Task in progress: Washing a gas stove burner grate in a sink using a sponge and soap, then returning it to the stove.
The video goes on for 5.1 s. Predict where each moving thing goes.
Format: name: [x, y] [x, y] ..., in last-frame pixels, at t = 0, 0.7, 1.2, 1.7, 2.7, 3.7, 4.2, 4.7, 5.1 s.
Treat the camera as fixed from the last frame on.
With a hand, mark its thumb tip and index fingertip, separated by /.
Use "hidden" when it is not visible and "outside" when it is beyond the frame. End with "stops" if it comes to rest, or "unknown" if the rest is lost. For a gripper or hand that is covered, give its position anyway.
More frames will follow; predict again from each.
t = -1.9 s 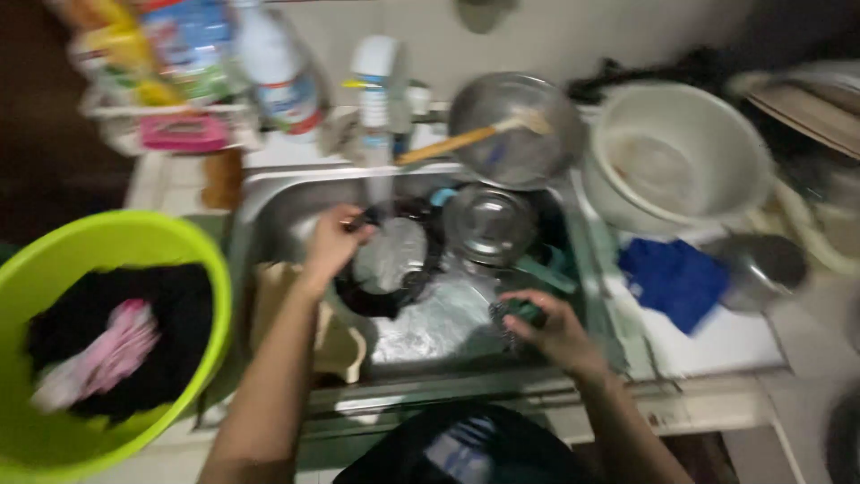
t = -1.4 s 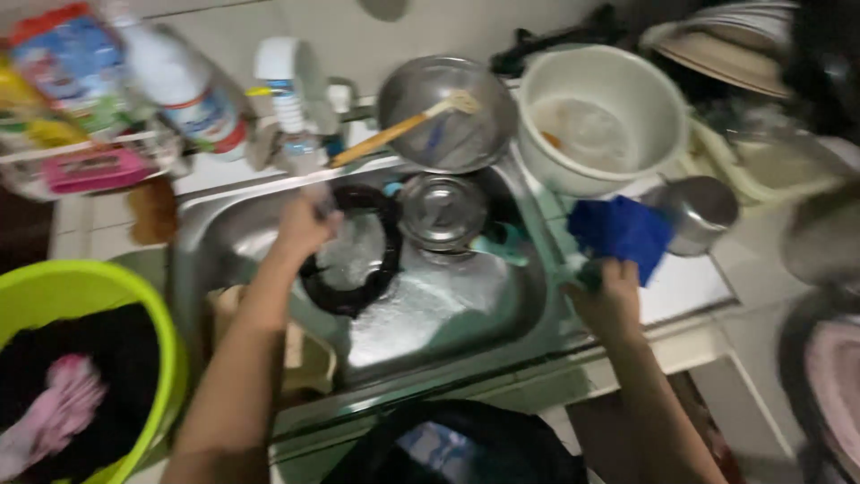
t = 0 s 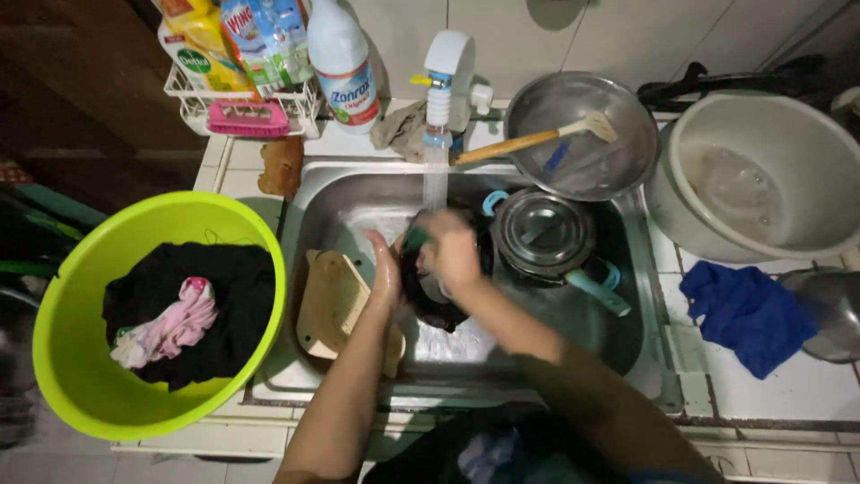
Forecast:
black ring burner grate: [441, 272] [436, 272] [439, 270] [445, 273] [443, 283] [438, 269] [412, 268] [426, 263] [448, 265]
dark green scouring pad with steel wool: [418, 242] [416, 255] [420, 269] [424, 262] [427, 205] [434, 194] [457, 198] [492, 229] [502, 220]
left hand: [366, 232]/[412, 233] [367, 225]/[404, 233] [400, 229]/[407, 237] [403, 232]/[410, 239] [412, 242]/[408, 239] [423, 238]/[418, 222] [399, 233]/[394, 235] [391, 245]/[385, 248] [404, 242]/[409, 241]
right hand: [426, 248]/[416, 226] [420, 259]/[413, 240] [419, 274]/[413, 257] [429, 274]/[416, 257] [406, 214]/[421, 198] [420, 203]/[429, 186] [446, 213]/[456, 197] [472, 234]/[488, 222] [486, 230]/[504, 214]

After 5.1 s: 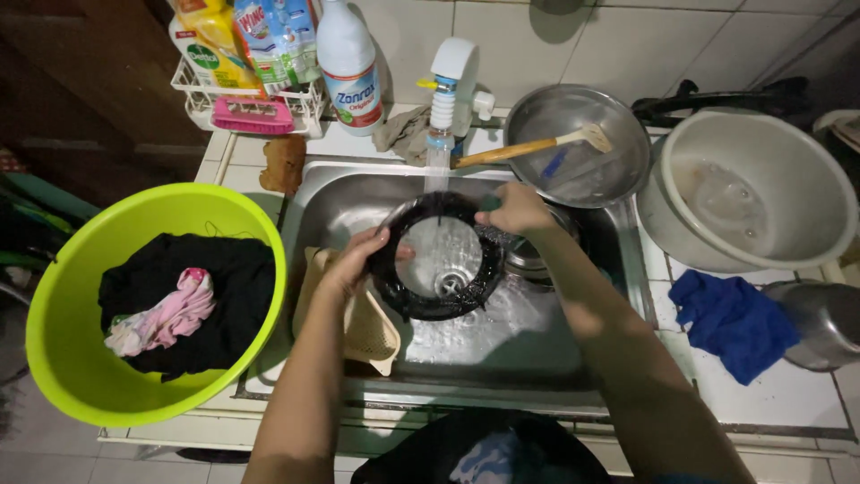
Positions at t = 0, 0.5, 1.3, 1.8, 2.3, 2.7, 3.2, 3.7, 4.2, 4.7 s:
black ring burner grate: [438, 255] [414, 251] [422, 235] [421, 233] [410, 223] [421, 204] [428, 232] [429, 238] [410, 245] [415, 245]
dark green scouring pad with steel wool: [490, 210] [585, 264] [684, 327] [711, 350] stops
orange and green sponge: hidden hidden [673, 149] [673, 149] [663, 132] [712, 140] [451, 168] [403, 149] [412, 148] [412, 178]
left hand: [395, 231]/[400, 231] [409, 227]/[400, 225] [423, 196]/[425, 175] [439, 185]/[415, 178] [433, 193]/[403, 196] [416, 199]/[411, 195] [410, 221]/[403, 213] [421, 210]/[422, 205] [362, 210]/[370, 211] [362, 222]/[369, 224]
right hand: [476, 222]/[493, 207] [538, 259]/[539, 243] [648, 318]/[657, 298] [708, 269]/[729, 246] [663, 135]/[664, 141] [710, 151]/[693, 140] [450, 158]/[451, 150] [387, 137]/[392, 157] [401, 156]/[417, 162] [420, 191]/[423, 179]

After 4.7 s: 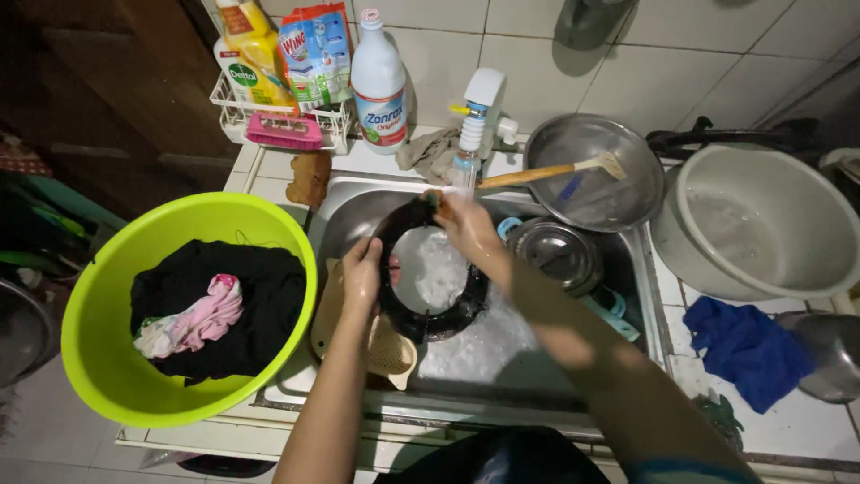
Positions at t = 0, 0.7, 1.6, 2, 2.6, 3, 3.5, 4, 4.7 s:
black ring burner grate: [430, 269] [443, 280] [413, 246] [434, 254] [437, 250] [435, 250] [437, 252] [452, 260] [457, 266]
orange and green sponge: [431, 203] [439, 211] [458, 239] [705, 307] [742, 287] [727, 261] [607, 235] [506, 213] [436, 230]
pale soap bar: [688, 374] [688, 374] [688, 374] [713, 348] [750, 311] [742, 280] [748, 193] [745, 209] [739, 238]
left hand: [379, 243]/[386, 245] [442, 239]/[443, 242] [373, 252]/[374, 243] [380, 245]/[381, 235] [395, 243]/[386, 239] [395, 242]/[384, 239] [395, 229]/[398, 234] [418, 237]/[420, 240] [408, 238]/[421, 245]
right hand: [438, 216]/[441, 204] [433, 207]/[434, 193] [454, 212]/[450, 210] [665, 306]/[682, 293] [747, 292]/[743, 266] [753, 256]/[739, 245] [780, 135]/[781, 153] [510, 242]/[492, 221] [436, 250]/[426, 241]

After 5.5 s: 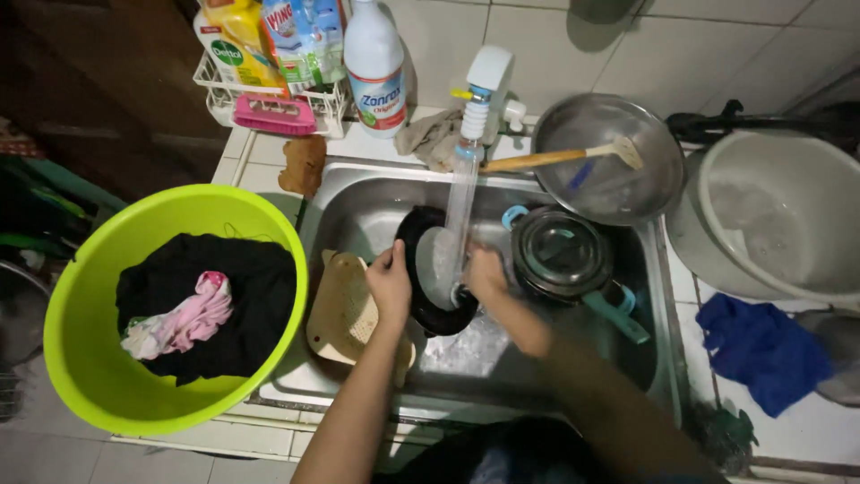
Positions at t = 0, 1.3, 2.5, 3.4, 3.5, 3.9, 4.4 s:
black ring burner grate: [437, 270] [441, 302] [487, 279] stops
orange and green sponge: [473, 258] [420, 200] [433, 223] hidden hidden hidden [431, 174]
left hand: [402, 245]/[408, 250] [438, 226]/[431, 231] [436, 211]/[457, 218] [432, 199]/[470, 204] [431, 197]/[472, 202] [411, 193]/[458, 195] [458, 212]/[469, 219]
right hand: [470, 264]/[473, 260] [411, 195]/[402, 195] [426, 219]/[426, 202] [458, 192]/[459, 183] [450, 210]/[448, 195] [424, 198]/[429, 194] [413, 183]/[408, 189]

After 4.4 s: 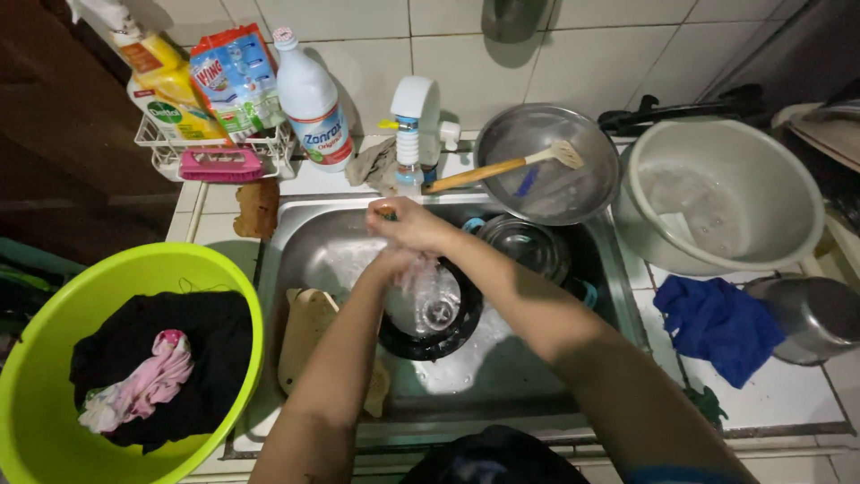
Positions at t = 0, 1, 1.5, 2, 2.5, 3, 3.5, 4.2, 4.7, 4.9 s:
orange and green sponge: [387, 212] [419, 223] [672, 209] [673, 198] [674, 182] [676, 158] hidden hidden [442, 223] [411, 256]
pale soap bar: [676, 227] [676, 227] [689, 188] [695, 167] [706, 168] [687, 191] [670, 212] stops
left hand: [425, 243]/[436, 249] [436, 249]/[434, 246] [439, 208]/[467, 217] [434, 205]/[465, 211] [444, 211]/[470, 222] [444, 210]/[482, 213] [414, 243]/[440, 233] [390, 237]/[435, 217] [436, 231]/[449, 230] [439, 226]/[452, 228]
right hand: [370, 222]/[368, 228] [405, 223]/[410, 235] [653, 227]/[663, 194] [680, 196]/[673, 175] [707, 117]/[693, 153] [703, 122]/[658, 118] [458, 251]/[457, 228] [411, 256]/[411, 245] [435, 206]/[428, 214] [402, 247]/[403, 238]

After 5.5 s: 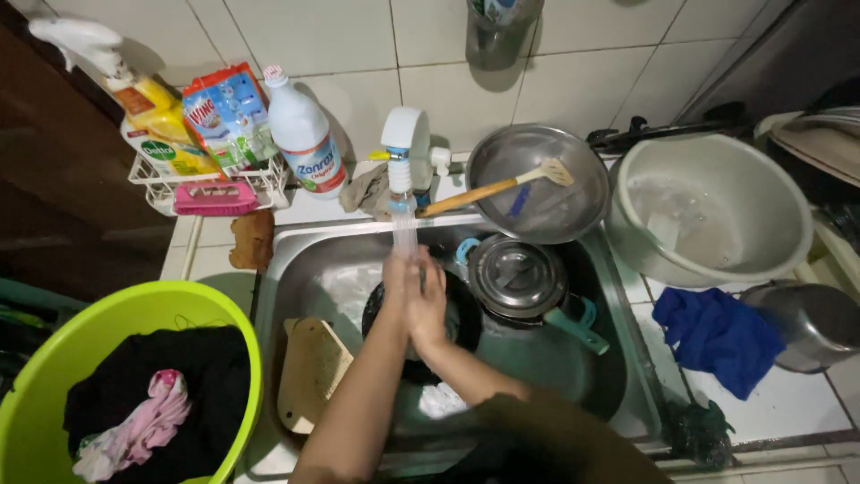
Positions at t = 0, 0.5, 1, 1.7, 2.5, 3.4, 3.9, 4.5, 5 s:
black ring burner grate: [422, 324] [422, 324] [407, 315] [403, 306] [402, 302] [406, 320] [421, 346] [383, 331] [348, 301]
orange and green sponge: [421, 277] [379, 231] [400, 260] [505, 265] [719, 274] stops
left hand: [421, 236]/[431, 250] [415, 293]/[415, 292] [437, 347]/[429, 329] [420, 243]/[404, 230] [396, 238]/[380, 254] [390, 235]/[390, 253] [458, 269]/[436, 270] [425, 271]/[403, 265] [374, 249]/[366, 245]
right hand: [413, 266]/[420, 251] [361, 240]/[360, 228] [368, 240]/[364, 230] [379, 194]/[383, 213] [425, 231]/[425, 232] [422, 246]/[422, 232] [470, 247]/[454, 236] [430, 254]/[423, 243] [390, 197]/[396, 197]

